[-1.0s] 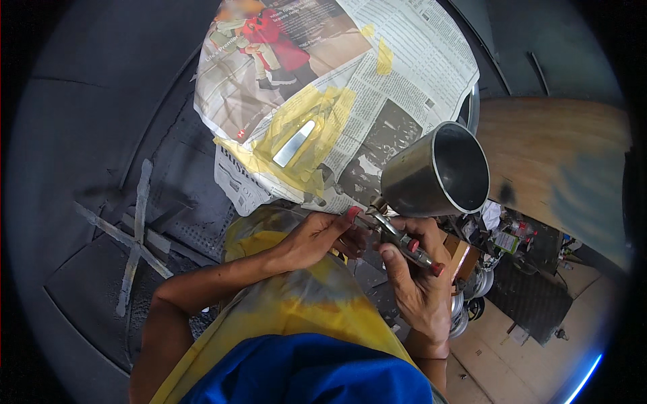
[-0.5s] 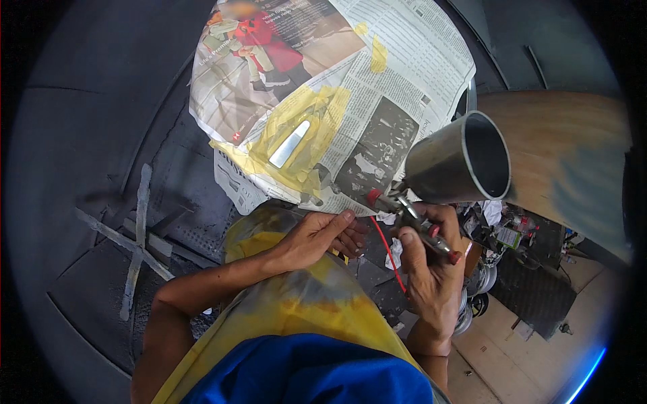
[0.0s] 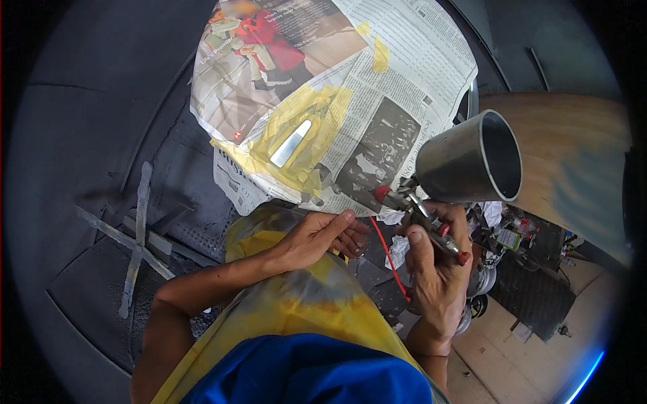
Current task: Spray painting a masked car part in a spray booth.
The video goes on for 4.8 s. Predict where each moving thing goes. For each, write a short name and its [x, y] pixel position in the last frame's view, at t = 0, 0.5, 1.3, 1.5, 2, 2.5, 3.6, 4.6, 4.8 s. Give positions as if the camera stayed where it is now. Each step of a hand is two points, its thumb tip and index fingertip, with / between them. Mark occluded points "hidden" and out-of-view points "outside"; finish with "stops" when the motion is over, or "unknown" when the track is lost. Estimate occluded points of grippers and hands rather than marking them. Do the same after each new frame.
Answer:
metal spray gun with cup: [443, 186] [412, 194] [478, 182] [485, 183] [461, 197] [433, 194] [464, 203] [457, 199] [479, 192]
red air hose: [390, 259] [402, 255] [420, 250] [449, 245] hidden hidden [397, 277] [399, 275] [405, 272]
left hand: [349, 213]/[363, 234] [349, 214]/[364, 232] [367, 213]/[376, 234] [381, 214]/[387, 233] [382, 213]/[392, 229] [360, 216]/[374, 233] [355, 231]/[366, 247] [361, 263]/[364, 269] [363, 259]/[366, 267]
right hand: [411, 230]/[421, 213] [380, 249]/[392, 222] [450, 217]/[455, 205] [460, 219]/[464, 205] [442, 240]/[447, 215] [410, 243]/[417, 219] [427, 245]/[436, 229] [420, 245]/[430, 229] [452, 227]/[456, 214]

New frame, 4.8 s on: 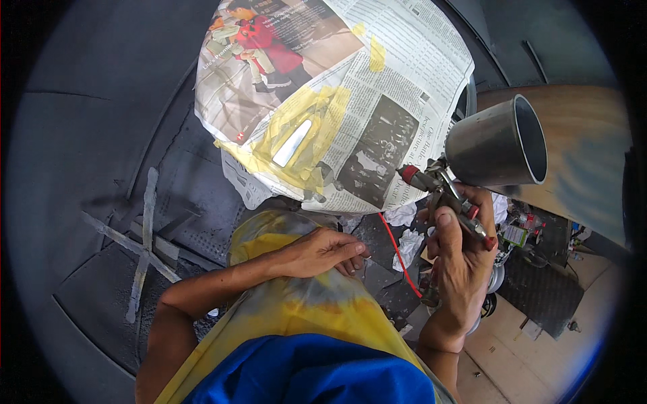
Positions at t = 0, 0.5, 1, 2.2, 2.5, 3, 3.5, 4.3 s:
metal spray gun with cup: [467, 170] [497, 134] [493, 116] [404, 170] [420, 170] [389, 178] [372, 177] [445, 177]
red air hose: [398, 255] [480, 213] hidden [371, 211] [369, 244] [350, 253] [352, 238] [387, 260]
left hand: [361, 248]/[365, 257] [381, 200]/[391, 219] [395, 183]/[404, 202] [346, 234]/[354, 246] [334, 237]/[344, 247] [327, 245]/[337, 252] [323, 242]/[334, 251] [341, 250]/[349, 256]
right hand: [442, 206]/[446, 194] [484, 166]/[483, 157] [491, 148]/[486, 137] [380, 220]/[388, 198] [388, 217]/[400, 201] [364, 227]/[374, 211] [356, 228]/[365, 208] [413, 224]/[421, 209]

